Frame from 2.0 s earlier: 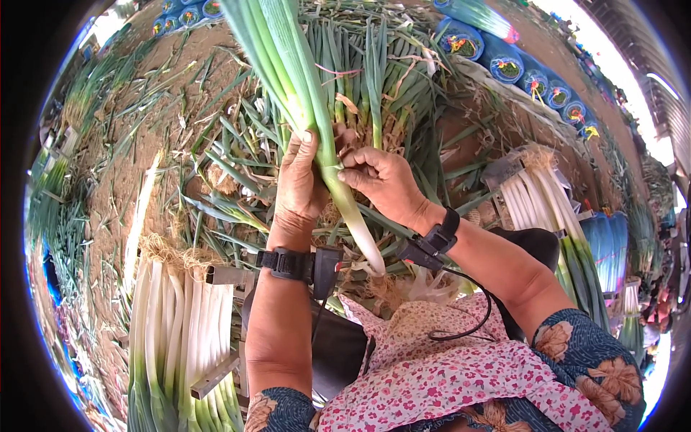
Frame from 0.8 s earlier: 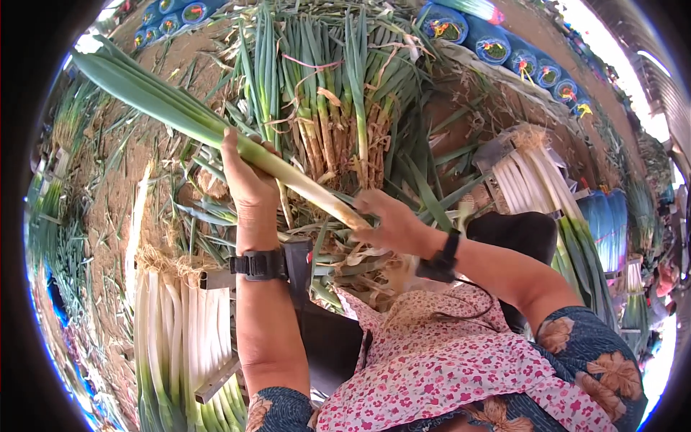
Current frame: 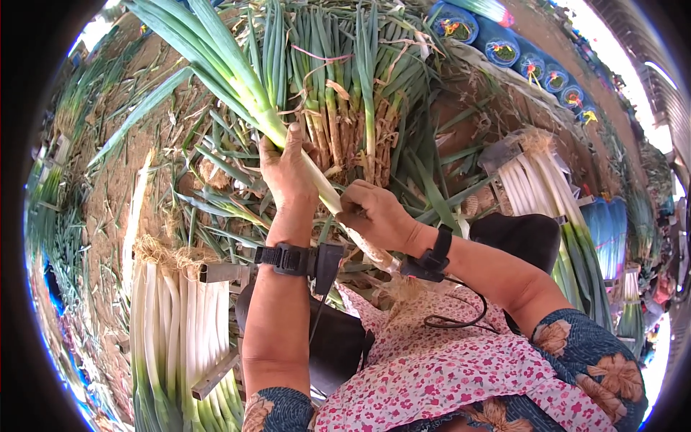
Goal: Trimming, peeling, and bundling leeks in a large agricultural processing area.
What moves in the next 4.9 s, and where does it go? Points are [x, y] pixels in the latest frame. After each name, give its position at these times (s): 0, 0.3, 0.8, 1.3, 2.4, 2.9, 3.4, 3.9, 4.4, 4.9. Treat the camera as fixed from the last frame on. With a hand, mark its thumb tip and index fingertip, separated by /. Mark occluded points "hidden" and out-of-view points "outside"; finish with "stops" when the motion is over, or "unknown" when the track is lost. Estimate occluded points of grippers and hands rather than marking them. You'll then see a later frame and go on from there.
leek with long white stalk: [289, 146] [299, 137] [306, 143] [276, 159] [243, 154] [237, 162] [228, 160] [235, 161] [217, 173] [442, 126]
strip of white leek skin: hidden hidden hidden [404, 207] hidden [350, 242] [376, 249] [400, 256] [422, 262] hidden
left hand: [293, 126]/[288, 128] [293, 126]/[299, 125] [312, 128]/[315, 134] [277, 131]/[276, 141] [242, 125]/[243, 133] [226, 142]/[235, 135] [223, 134]/[223, 133] [235, 133]/[236, 136] [218, 152]/[217, 159] [439, 142]/[425, 124]
right hand: [341, 216]/[351, 209] [357, 210]/[369, 202] [348, 203]/[356, 194] [394, 204]/[395, 214] [359, 243]/[358, 240] [359, 243]/[358, 240] [381, 255]/[374, 239] [368, 272]/[373, 257] [441, 290]/[426, 275] [475, 163]/[464, 138]

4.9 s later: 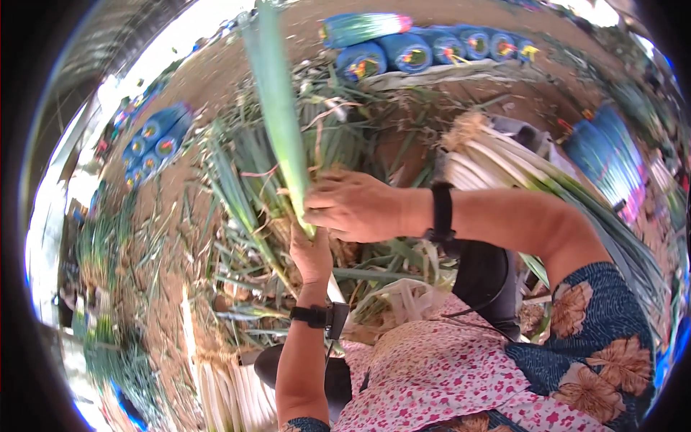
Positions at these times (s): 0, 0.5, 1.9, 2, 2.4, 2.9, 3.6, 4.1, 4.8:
leek with long white stalk: [306, 216] [526, 183] [554, 183] [554, 179] [550, 183] [542, 186] hidden hidden hidden
left hand: [322, 221]/[307, 215] [351, 220]/[351, 206] [401, 165]/[392, 155] [436, 151]/[429, 140] [505, 156]/[506, 144] [505, 161]/[505, 155] [332, 250]/[329, 241] [269, 248]/[268, 244] [275, 257]/[281, 260]
right hand: [333, 231]/[311, 221] [542, 191]/[536, 173] [559, 199]/[562, 189] [559, 195]/[562, 182] [555, 193]/[560, 192] [548, 194]/[554, 197] [556, 188]/[563, 189] [460, 151]/[454, 147] [335, 227]/[345, 224]

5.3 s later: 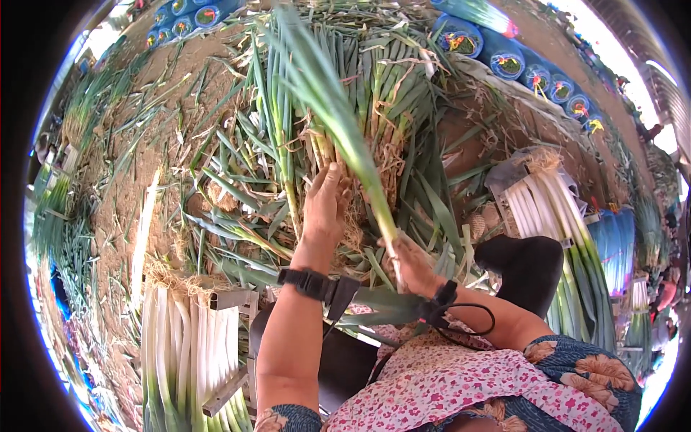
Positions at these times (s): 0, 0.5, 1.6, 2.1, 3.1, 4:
leek with long white stalk: [365, 167] [328, 185] [317, 180] [297, 188] [308, 174] [312, 182]
long green leek leaf: hidden hidden [365, 127] [421, 198] [442, 251] [442, 251]
left hand: [326, 165]/[335, 166] [323, 168]/[327, 164] [305, 161]/[324, 156] [290, 159]/[294, 159] [286, 154]/[306, 153] [316, 159]/[307, 150]
right hand: [395, 240]/[380, 243] [357, 199]/[354, 193] [336, 231]/[331, 207] [371, 266]/[374, 258] [346, 230]/[342, 210] [346, 229]/[348, 219]

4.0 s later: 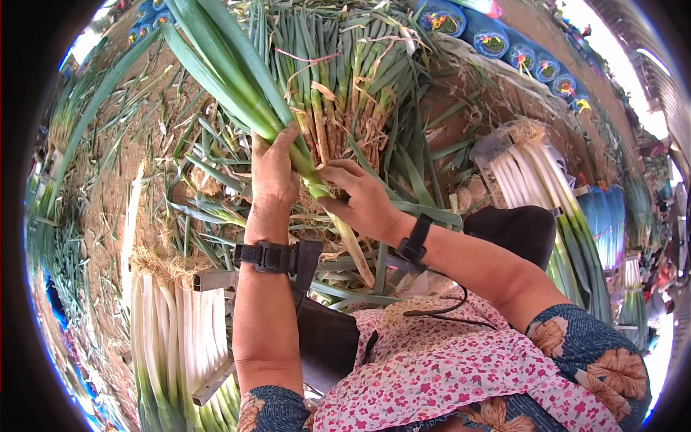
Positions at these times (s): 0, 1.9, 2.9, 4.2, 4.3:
leek with long white stalk: [289, 149] [283, 142] [239, 155] [262, 147] [262, 146]
left hand: [292, 125]/[283, 118] [262, 108]/[288, 111] [208, 131]/[241, 122] [251, 116]/[255, 120] [248, 115]/[252, 120]
right hand: [324, 194]/[326, 184] [360, 213]/[360, 207] [327, 245]/[320, 244] [332, 242]/[339, 239] [336, 245]/[341, 241]

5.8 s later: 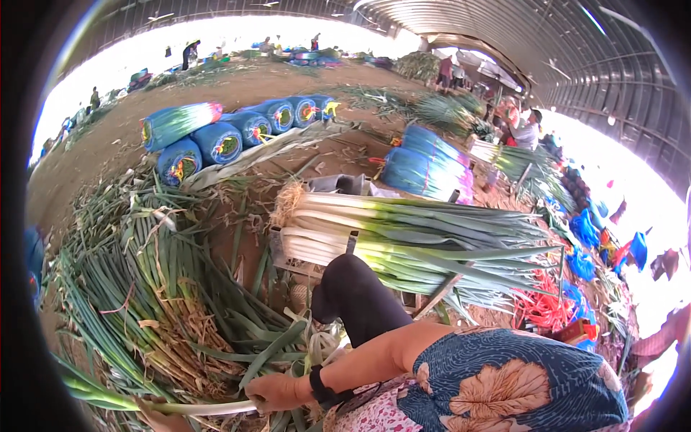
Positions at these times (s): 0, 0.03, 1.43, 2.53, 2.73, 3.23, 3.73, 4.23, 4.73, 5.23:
leek with long white stalk: [135, 404] [135, 401] [154, 397] [185, 296] [286, 215] [392, 225] [387, 250] [385, 259] [387, 251] [381, 246]
left hand: [154, 405]/[135, 393] [152, 401]/[135, 390] [134, 388]/[140, 389] [206, 299]/[201, 297] [298, 243]/[288, 229] [251, 271]/[239, 255] [295, 252]/[288, 238] [315, 243]/[308, 238] [277, 289]/[273, 280] [140, 425]/[131, 413]
right hand: [262, 405]/[261, 398] [261, 403]/[260, 396] [269, 394]/[273, 389] [213, 285]/[185, 288] [309, 193]/[295, 190] [410, 234]/[409, 224] [402, 255]/[404, 256] [400, 266]/[398, 255] [393, 248]/[399, 251] [392, 250]/[389, 240]

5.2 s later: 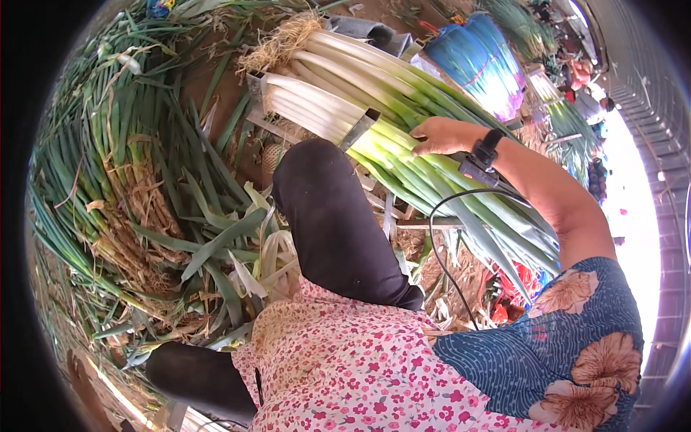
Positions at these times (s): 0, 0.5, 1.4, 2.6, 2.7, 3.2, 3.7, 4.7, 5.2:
leek with dry brown skin: hidden hidden hidden [113, 253] [124, 261] [116, 325] [104, 338] [123, 331] [107, 318]
leek leaf with withered strip: hidden hidden hidden hidden hidden [66, 314] hidden [74, 241] hidden
left hand: [94, 350]/[85, 336] [84, 312]/[84, 296] [119, 298]/[118, 289] [115, 308]/[115, 295] [132, 298]/[136, 288] [98, 346]/[96, 310] [93, 344]/[88, 320] [109, 325]/[110, 316] [114, 324]/[96, 308]
right hand: [415, 153]/[415, 135] [343, 109]/[343, 99] [255, 309]/[254, 297] [207, 304]/[222, 300] [246, 315]/[255, 307] [269, 335]/[258, 314] [122, 352]/[105, 326] [151, 320]/[143, 311] [145, 331]/[123, 296]

